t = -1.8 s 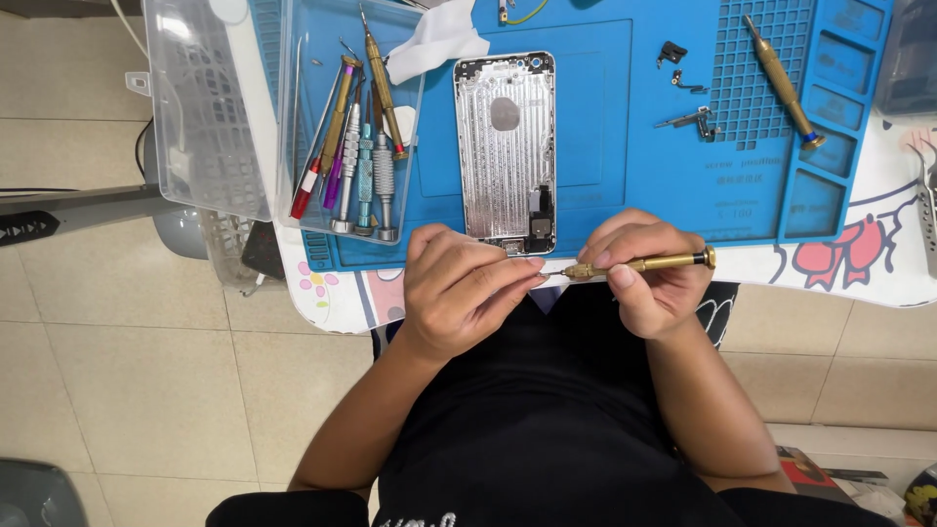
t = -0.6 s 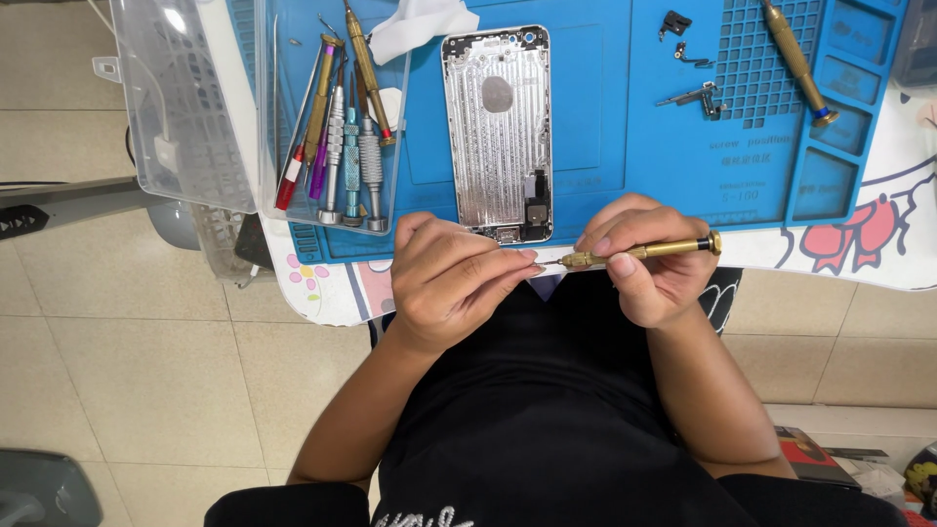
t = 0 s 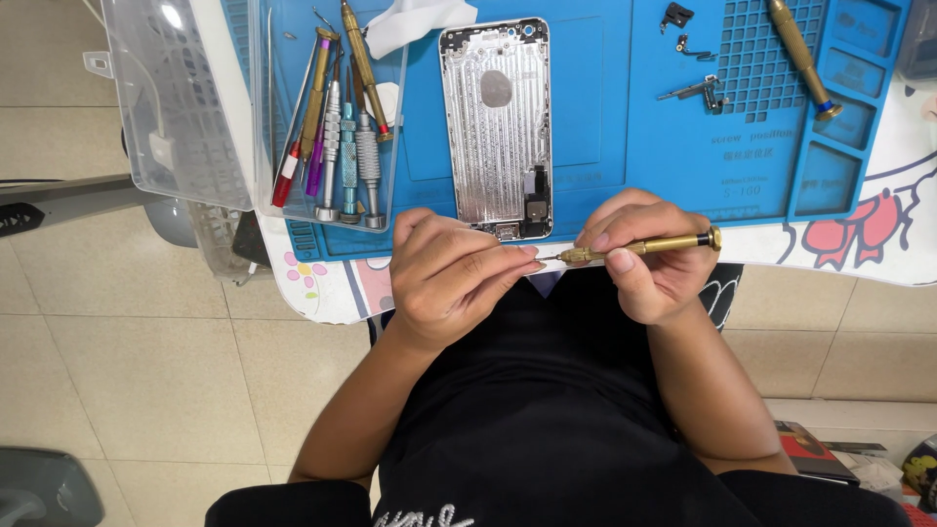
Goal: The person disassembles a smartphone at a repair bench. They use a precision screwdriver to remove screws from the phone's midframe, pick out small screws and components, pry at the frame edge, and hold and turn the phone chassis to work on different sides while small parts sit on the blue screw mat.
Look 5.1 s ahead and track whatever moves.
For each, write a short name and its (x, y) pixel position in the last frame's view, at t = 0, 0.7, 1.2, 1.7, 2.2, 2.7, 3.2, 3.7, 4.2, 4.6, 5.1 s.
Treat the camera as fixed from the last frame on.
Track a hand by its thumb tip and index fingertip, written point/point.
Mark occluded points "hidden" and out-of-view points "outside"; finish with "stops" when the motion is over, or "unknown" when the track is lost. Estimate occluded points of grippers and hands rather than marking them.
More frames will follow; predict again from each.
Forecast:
gold screwdriver with black collar: (638, 247) (639, 248) (640, 247) (637, 248) (633, 241) (595, 257) (593, 258) (586, 269) (564, 276) (545, 268) (551, 269)
left hand: (541, 266)/(529, 257) (543, 268)/(529, 255) (541, 266)/(527, 254) (539, 267)/(527, 257) (462, 294)/(488, 230) (449, 299)/(498, 224) (451, 298)/(503, 220) (448, 303)/(502, 221) (442, 314)/(494, 233) (455, 318)/(498, 240) (477, 316)/(505, 239)
right hand: (611, 241)/(606, 239) (612, 239)/(607, 238) (612, 240)/(608, 238) (609, 239)/(606, 239) (606, 239)/(598, 228) (565, 267)/(573, 235) (558, 263)/(567, 238) (541, 261)/(551, 246) (537, 267)/(539, 249) (529, 271)/(556, 271) (552, 282)/(578, 281)

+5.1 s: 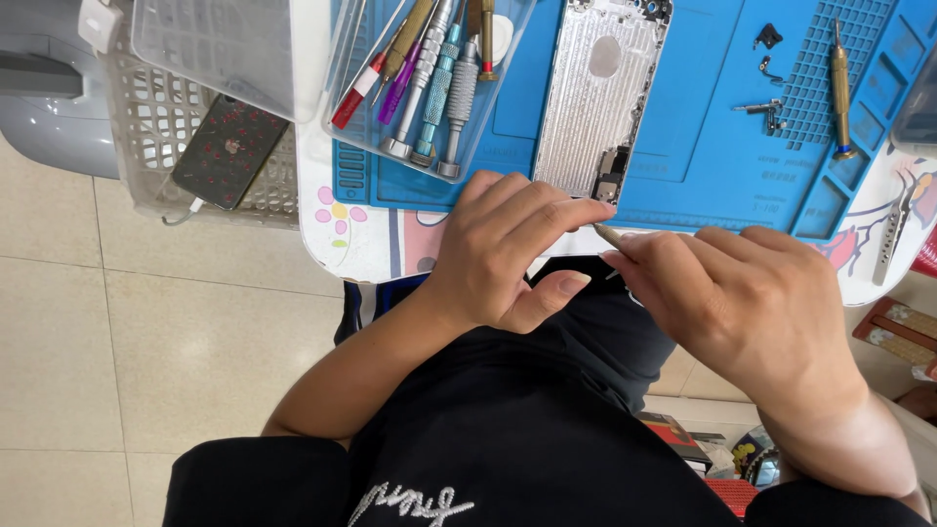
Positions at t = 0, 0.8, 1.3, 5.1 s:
gold screwdriver with black collar: (627, 246) (636, 239) (627, 241) (724, 173)
right hand: (623, 259)/(658, 261) (618, 260)/(672, 258) (602, 254)/(652, 248) (731, 175)/(749, 168)

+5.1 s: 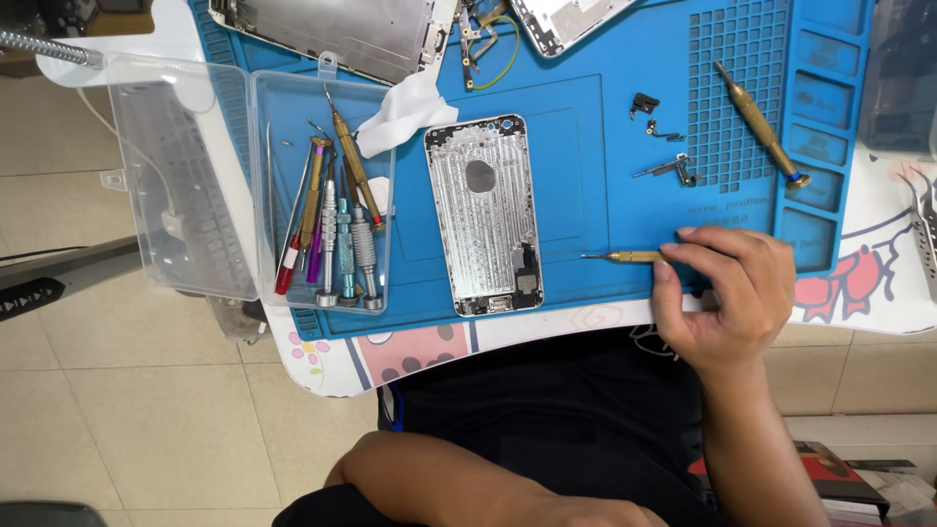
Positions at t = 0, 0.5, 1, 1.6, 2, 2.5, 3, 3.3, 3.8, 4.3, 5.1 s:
gold screwdriver with black collar: (651, 256) (650, 255) (649, 260) (646, 276) (714, 283) (724, 227) (664, 151) (653, 149) (668, 233) (583, 393) (592, 364)
small black bent phone component: (663, 133) (663, 133) (663, 133) (663, 133) (663, 133) (663, 133) (633, 151) hidden hidden hidden hidden
right hand: (663, 255)/(672, 250) (662, 255)/(674, 249) (661, 262)/(673, 254) (646, 278)/(661, 270) (724, 283)/(719, 271) (669, 219)/(684, 206) (627, 160)/(650, 148) (627, 159)/(646, 146) (636, 239)/(640, 227) (551, 391)/(551, 393) (564, 369)/(559, 366)

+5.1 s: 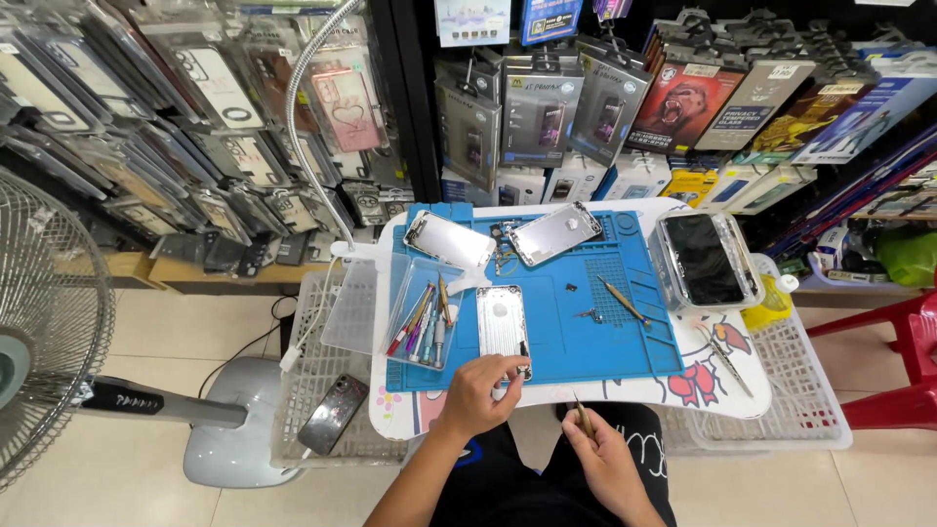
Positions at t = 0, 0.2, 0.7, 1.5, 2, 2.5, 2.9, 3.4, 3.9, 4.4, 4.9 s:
silver phone chassis: (502, 328) (502, 328) (502, 328) (502, 328) (502, 328) (512, 331) (518, 335) (529, 353) (568, 415) (563, 424) (558, 422)
gold screwdriver with black collar: (586, 422) (577, 419) (577, 393) (574, 375) (572, 363) (558, 364) (565, 363) (591, 382) (630, 430) (619, 423) (621, 425)
left hand: (519, 376)/(527, 363) (521, 377)/(530, 364) (533, 399)/(540, 389) (524, 397)/(529, 386) (522, 394)/(526, 385) (525, 378)/(515, 343) (513, 366)/(499, 335) (515, 377)/(489, 334) (556, 427)/(544, 370) (541, 370)/(569, 341) (529, 341)/(574, 330)
right hand: (567, 426)/(564, 431) (559, 422)/(558, 428) (561, 397)/(557, 396) (560, 378)/(561, 380) (557, 367)/(557, 369) (548, 369)/(543, 370) (556, 367)/(544, 353) (577, 382)/(563, 364) (617, 430)/(594, 426) (608, 430)/(582, 425) (607, 427)/(597, 433)

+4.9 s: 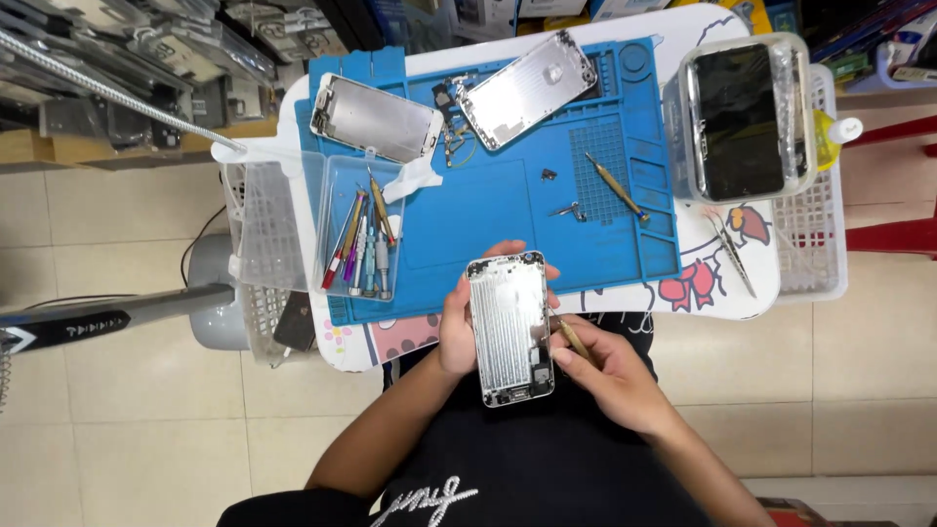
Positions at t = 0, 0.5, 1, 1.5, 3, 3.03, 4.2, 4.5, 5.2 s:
silver phone chassis: (511, 328) (545, 371) (547, 400) (548, 404) (572, 403) (579, 403) (600, 431) stops
gold screwdriver with black collar: (575, 343) (633, 307) (552, 312) (530, 316) hidden hidden hidden hidden hidden
left hand: (460, 270)/(522, 238) (486, 275)/(572, 266) (489, 315)/(570, 327) (493, 328)/(554, 338) (521, 331)/(540, 269) (524, 334)/(533, 265) (546, 383)/(541, 348) stops
right hand: (558, 350)/(549, 350) (599, 305)/(604, 295) (536, 315)/(536, 291) (523, 311)/(521, 292) (637, 354)/(528, 361) (636, 348)/(532, 358) (651, 369)/(549, 365) stops

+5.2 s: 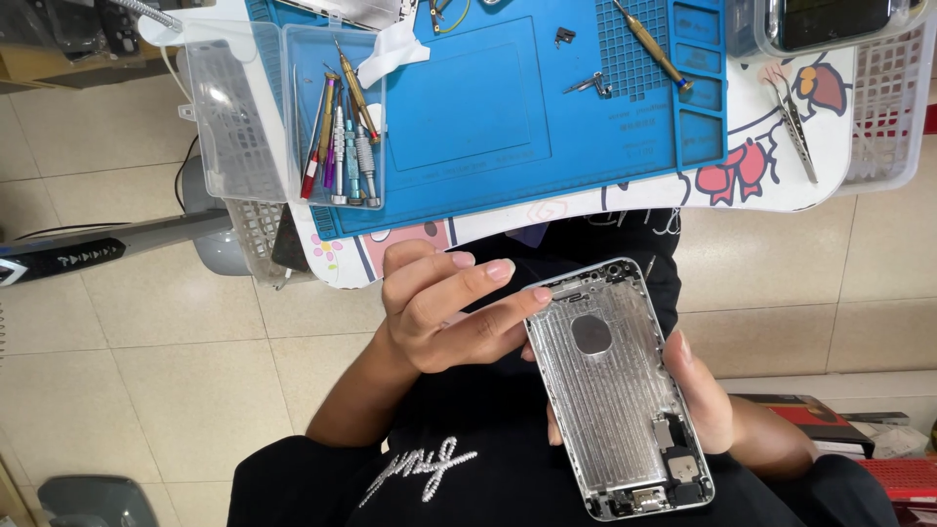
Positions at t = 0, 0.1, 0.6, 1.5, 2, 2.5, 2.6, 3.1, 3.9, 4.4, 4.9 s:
silver phone chassis: (616, 389) (616, 390) (619, 391) (613, 388) (576, 380) (563, 367) (562, 376) (569, 377) (572, 376) (570, 373) (560, 368)
gold screwdriver with black collar: hidden hidden hidden hidden (635, 292) (774, 355) (756, 384) (697, 376) (691, 388) (693, 393) (725, 375)
left hand: (562, 335)/(547, 298) (563, 332)/(546, 298) (570, 331)/(553, 298) (507, 307)/(518, 286) (475, 298)/(580, 280) (496, 245)/(617, 252) (503, 243)/(625, 254) (528, 247)/(636, 260) (530, 248)/(641, 265) (525, 244)/(641, 262) (504, 231)/(644, 242)
right hand: (678, 323)/(564, 313) (677, 324)/(563, 314) (684, 325)/(563, 319) (683, 324)/(559, 316) (660, 337)/(590, 295) (734, 374)/(748, 340) (680, 395)/(715, 355) (629, 396)/(685, 373) (615, 414)/(690, 376) (614, 411)/(687, 376) (676, 415)/(703, 336)

